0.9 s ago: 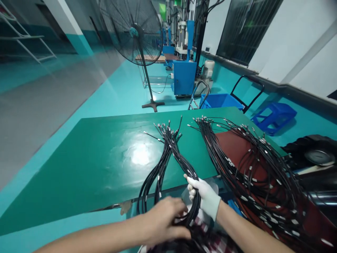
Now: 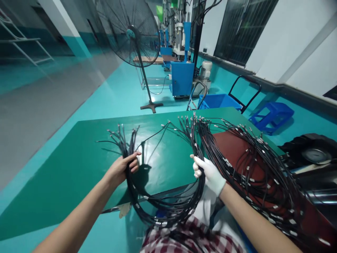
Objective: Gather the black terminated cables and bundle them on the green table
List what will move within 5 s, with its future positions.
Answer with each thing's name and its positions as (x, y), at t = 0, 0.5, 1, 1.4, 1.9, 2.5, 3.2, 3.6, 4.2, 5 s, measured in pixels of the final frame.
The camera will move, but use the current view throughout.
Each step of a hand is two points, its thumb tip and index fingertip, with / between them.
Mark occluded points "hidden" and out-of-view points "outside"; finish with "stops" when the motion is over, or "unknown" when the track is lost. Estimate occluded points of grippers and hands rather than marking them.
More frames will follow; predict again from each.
small bundle of black cables: (168, 216) (166, 212) (154, 216) (151, 221) (149, 216) (168, 179) (184, 170) (183, 189) (183, 198) (189, 204)
left hand: (142, 154)/(143, 156) (154, 171)/(158, 169) (148, 165)/(153, 168) (152, 166)/(157, 170) (158, 170)/(164, 172) (178, 183)/(179, 192) (187, 185)/(189, 179) (183, 155)/(182, 155) (184, 151)/(185, 155) (197, 161)/(188, 167)
right hand: (194, 158)/(192, 159) (176, 141)/(172, 147) (175, 172)/(172, 179) (180, 193)/(180, 198) (180, 200)/(182, 206) (179, 199)/(179, 191) (187, 160)/(175, 163) (181, 170)/(173, 174) (184, 173)/(176, 175) (192, 170)/(185, 186)

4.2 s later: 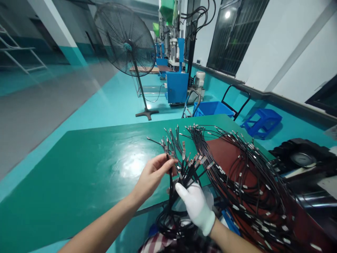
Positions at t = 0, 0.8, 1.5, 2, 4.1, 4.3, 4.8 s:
small bundle of black cables: (175, 209) (180, 215) (182, 213) (178, 217) (117, 181) (124, 200) (124, 196)
left hand: (176, 160)/(176, 163) (188, 170)/(180, 176) (196, 175)/(194, 178) (187, 165)/(188, 173) unknown
right hand: (176, 182)/(168, 185) (183, 180)/(177, 196) (178, 186)/(170, 189) (181, 189)/(187, 199) (169, 186)/(163, 169) (178, 181)/(175, 165) (157, 209)/(156, 194)

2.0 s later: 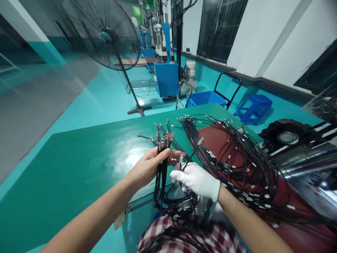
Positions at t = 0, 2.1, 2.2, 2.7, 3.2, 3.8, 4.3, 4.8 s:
small bundle of black cables: (166, 197) (107, 174) (118, 191) (118, 188) (129, 188) (137, 192) (139, 193) (130, 189)
single black cable: hidden hidden hidden hidden hidden hidden (121, 149) (78, 138)
right hand: (168, 173)/(176, 182) (161, 174)/(154, 159) (171, 169)/(166, 155) (153, 195)/(151, 183) (167, 187)/(165, 186) (172, 182)/(168, 178) (173, 181)/(171, 179) (168, 169)/(166, 170)

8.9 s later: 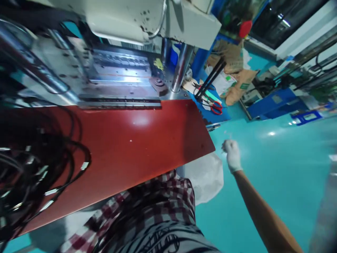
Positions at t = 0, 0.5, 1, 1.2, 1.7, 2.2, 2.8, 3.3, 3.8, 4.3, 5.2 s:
large bundle of black cables: (29, 176) (29, 176) (77, 160) (72, 162) (111, 159) (111, 166) (107, 182) (111, 176) outside outside outside

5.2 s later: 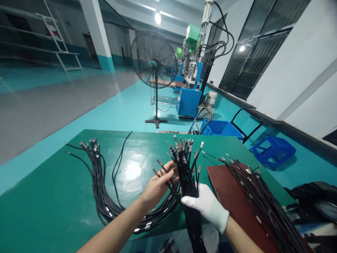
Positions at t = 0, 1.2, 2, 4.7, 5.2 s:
large bundle of black cables: (192, 214) (191, 235) (193, 238) (145, 172) (124, 226)
left hand: (175, 171)/(178, 163) (179, 175)/(178, 169) (191, 181)/(186, 175) unknown
right hand: (181, 199)/(179, 190) (189, 174)/(190, 184) (188, 174)/(189, 178) (224, 156)/(218, 152) (164, 210)/(165, 210)

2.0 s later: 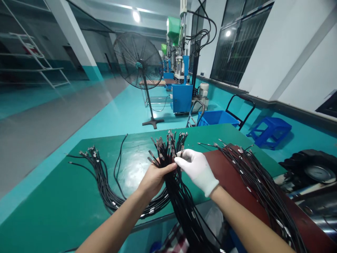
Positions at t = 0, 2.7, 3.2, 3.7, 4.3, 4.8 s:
large bundle of black cables: (184, 207) (140, 164) (129, 212) (145, 217) hidden hidden
right hand: (176, 158)/(178, 162) (210, 139)/(205, 137) (165, 195)/(166, 195) (164, 238)/(161, 208) (235, 136)/(221, 132) (255, 143)/(253, 142)

